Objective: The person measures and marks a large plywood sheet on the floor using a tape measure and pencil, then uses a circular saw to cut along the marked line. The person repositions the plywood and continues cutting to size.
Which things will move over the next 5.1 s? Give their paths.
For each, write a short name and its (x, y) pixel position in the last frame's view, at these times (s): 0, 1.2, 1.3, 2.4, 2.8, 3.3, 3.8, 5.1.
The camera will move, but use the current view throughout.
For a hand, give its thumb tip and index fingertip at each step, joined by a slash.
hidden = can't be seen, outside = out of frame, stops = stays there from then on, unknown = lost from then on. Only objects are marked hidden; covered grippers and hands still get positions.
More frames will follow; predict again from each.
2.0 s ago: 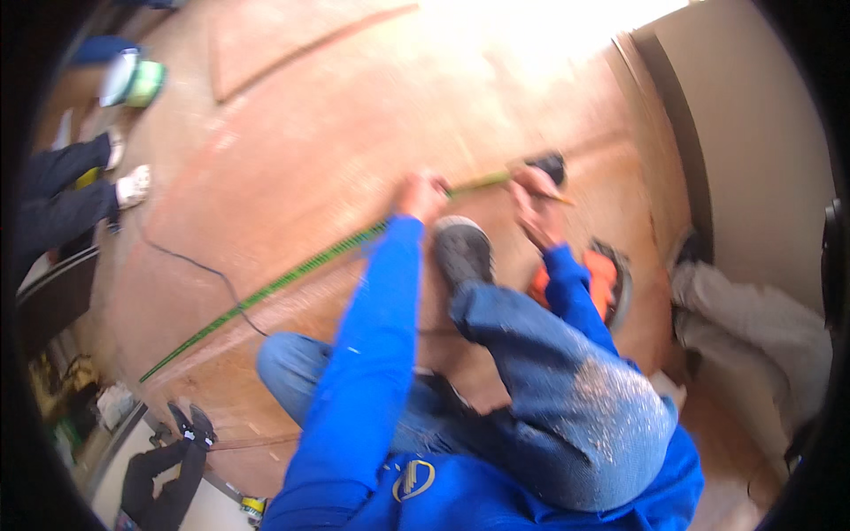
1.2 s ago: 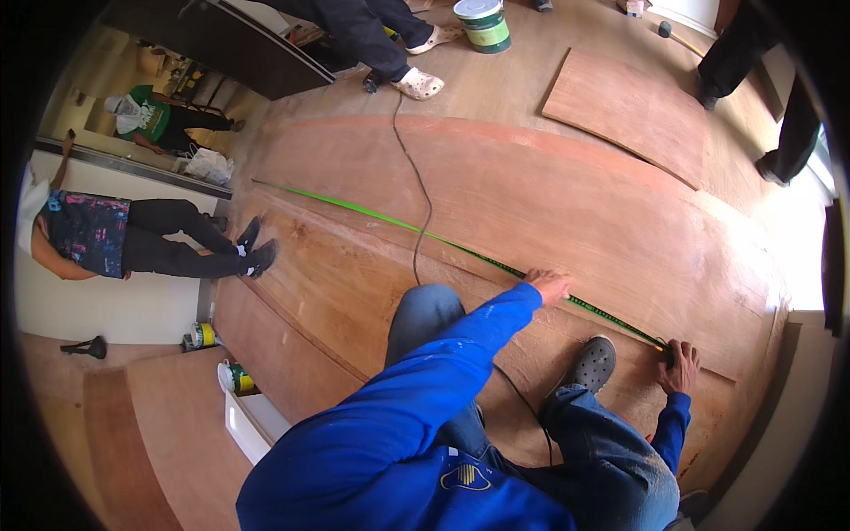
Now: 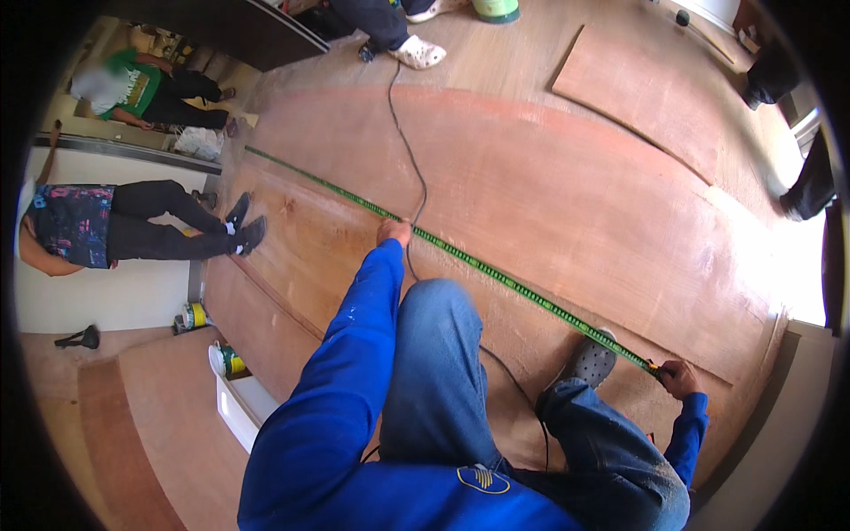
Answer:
black tape measure with green blade: (665, 374) (671, 350) (675, 348) (680, 334) (720, 262) (717, 281) (700, 279) (699, 277)
black and yellow pencil: (656, 368) (664, 349) (667, 348) (671, 335) (709, 253) (705, 291) (690, 287) (689, 281)
left hand: (403, 218)/(389, 217) (413, 174)/(419, 178) (414, 174)/(421, 178) (410, 166)/(418, 170) (442, 137)/(430, 137) (553, 160)/(552, 155) (422, 150)/(427, 166) (421, 147)/(426, 147)
right hand: (662, 372)/(662, 375) (670, 356)/(669, 358) (673, 354)/(672, 355) (677, 340)/(678, 343) (716, 260)/(715, 255) (715, 297)/(716, 292) (698, 293)/(697, 289) (699, 286)/(699, 283)

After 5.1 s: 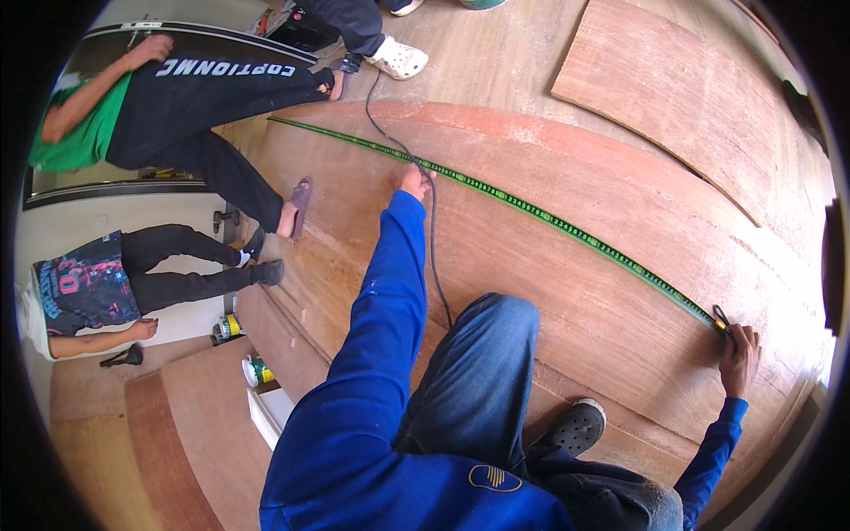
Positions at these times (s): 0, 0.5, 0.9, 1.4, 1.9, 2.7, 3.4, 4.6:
black tape measure with green blade: (730, 337) (733, 334) (734, 335) (767, 262) (766, 268) (771, 287) stops
black and yellow pencil: (722, 328) (725, 324) (730, 325) (758, 248) (754, 252) (728, 265) (721, 262) (723, 253)
left hand: (414, 165)/(420, 163) (418, 166)/(423, 166) (418, 164)/(426, 166) (538, 147)/(537, 138) (682, 205)/(682, 201) stops
right hand: (733, 337)/(733, 332) (735, 334)/(734, 330) (738, 335)/(737, 329) (762, 258)/(763, 250) (761, 264)/(762, 253) (723, 239)/(708, 239) (707, 239)/(707, 238) (705, 239)/(707, 245)

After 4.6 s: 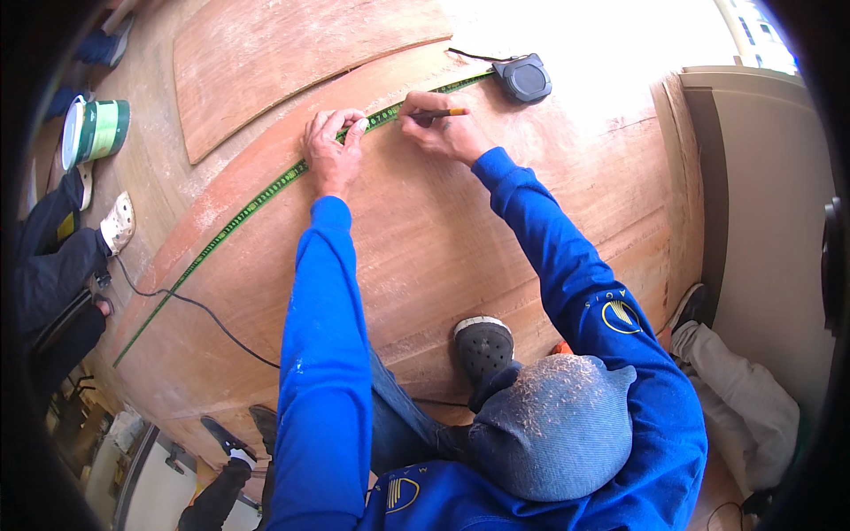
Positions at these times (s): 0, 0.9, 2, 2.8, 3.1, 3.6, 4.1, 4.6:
black tape measure with green blade: (525, 78) (506, 113) (572, 297) (563, 290) (570, 292) (560, 288) (606, 212) (604, 209)
black and yellow pencil: (437, 113) (484, 130) (553, 290) (539, 286) (551, 287) (539, 279) (592, 200) (591, 199)
small rectangular plywood board: (300, 56) (300, 56) (300, 56) (300, 56) (300, 56) (300, 56) (300, 19) (280, 22)
left hand: (363, 123)/(359, 118) (307, 214)/(304, 209) (415, 291)/(408, 288) (411, 301)/(403, 299) (431, 298)/(423, 294) (503, 285)/(501, 269) (296, 82)/(309, 91) (260, 61)/(253, 78)
right hand: (406, 124)/(414, 125) (511, 126)/(495, 97) (561, 309)/(555, 284) (559, 302)/(551, 284) (568, 305)/(563, 288) (556, 299)/(551, 276) (599, 217)/(615, 195) (596, 213)/(613, 194)

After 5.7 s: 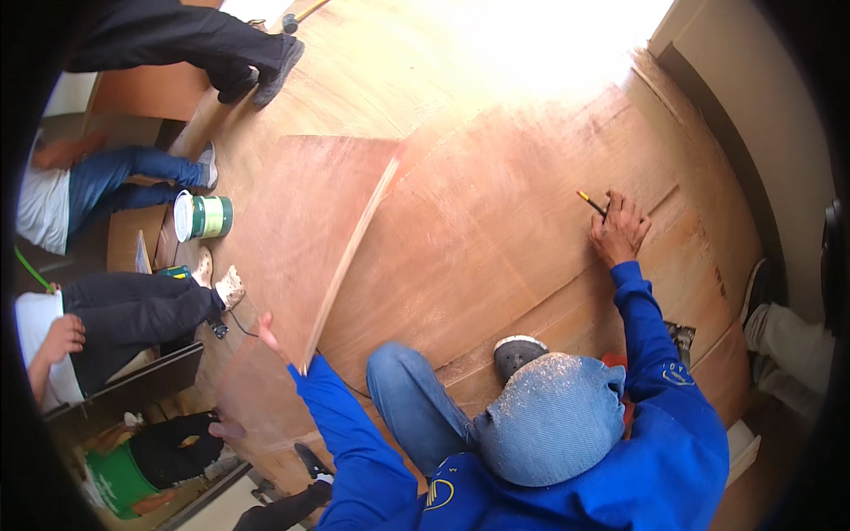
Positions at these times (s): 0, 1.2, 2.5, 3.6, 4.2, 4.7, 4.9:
black and yellow pencil: (592, 204) (515, 242) (499, 320) stops
small rectangular plywood board: (319, 239) (376, 279) (407, 301) stops
left hand: (266, 314)/(274, 288) (324, 328)/(335, 328) (365, 346)/(345, 345) (367, 353)/(342, 344) stops
right hand: (603, 218)/(612, 194) (514, 266)/(525, 267) (505, 338)/(513, 328) (515, 340)/(513, 330) stops

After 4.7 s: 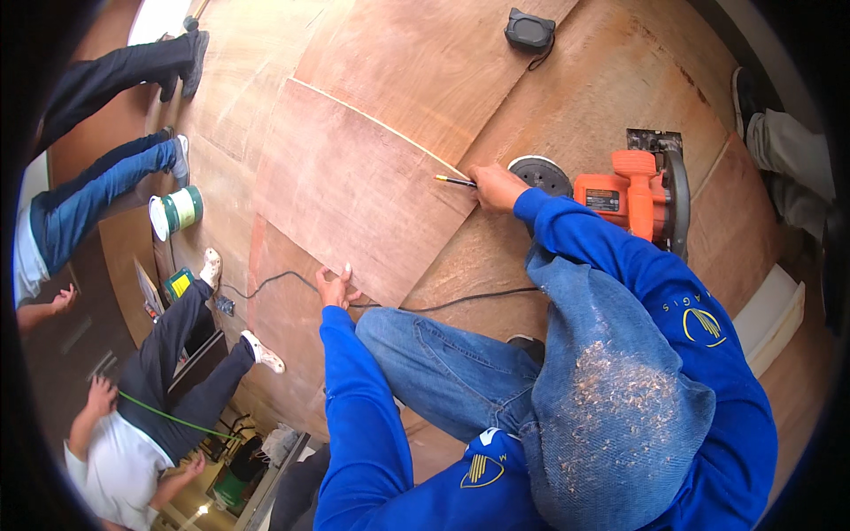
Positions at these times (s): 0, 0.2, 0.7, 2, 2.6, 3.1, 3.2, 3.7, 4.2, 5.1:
left hand: (349, 267)/(330, 267) (348, 266)/(329, 267) (348, 267)/(329, 268) (346, 267)/(325, 268) (347, 268)/(327, 268) (349, 267)/(329, 268) (349, 267)/(329, 268) (338, 268)/(324, 270) (321, 266)/(313, 263) (325, 263)/(316, 256)

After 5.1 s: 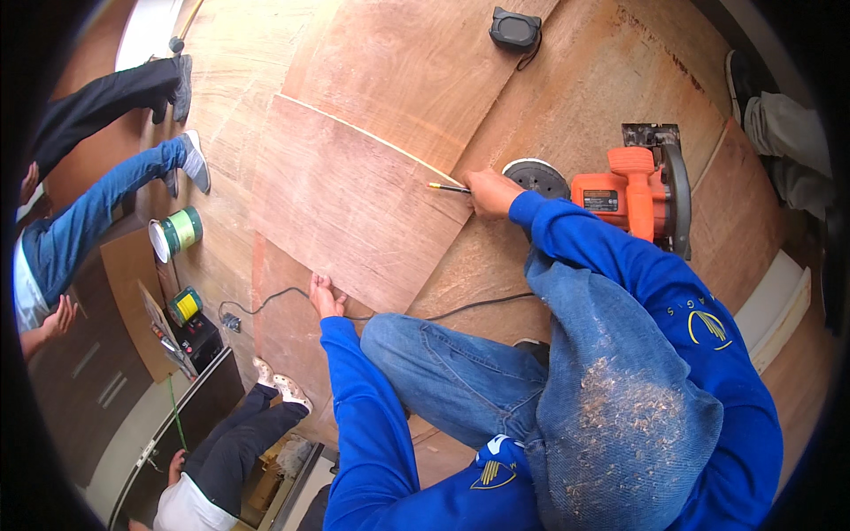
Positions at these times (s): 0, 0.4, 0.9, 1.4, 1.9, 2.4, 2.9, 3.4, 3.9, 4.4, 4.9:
black and yellow pencil: (450, 187) (447, 189) (447, 188) (450, 142) (353, 75) (308, 92) (487, 148) (306, 90) (511, 198) (313, 84) (491, 182)
left hand: (327, 277)/(318, 270) (329, 274)/(316, 268) (332, 273)/(317, 267) (339, 187)/(315, 190) (359, 182)/(330, 185) stops
right hand: (477, 202)/(474, 193) (475, 203)/(473, 196) (475, 202)/(474, 196) (447, 155)/(457, 161) (333, 84)/(339, 85) (295, 99)/(298, 98) (470, 158)/(470, 159) (295, 99)/(298, 98) (504, 204)/(494, 200) (304, 93)/(307, 92) (479, 189)/(479, 189)

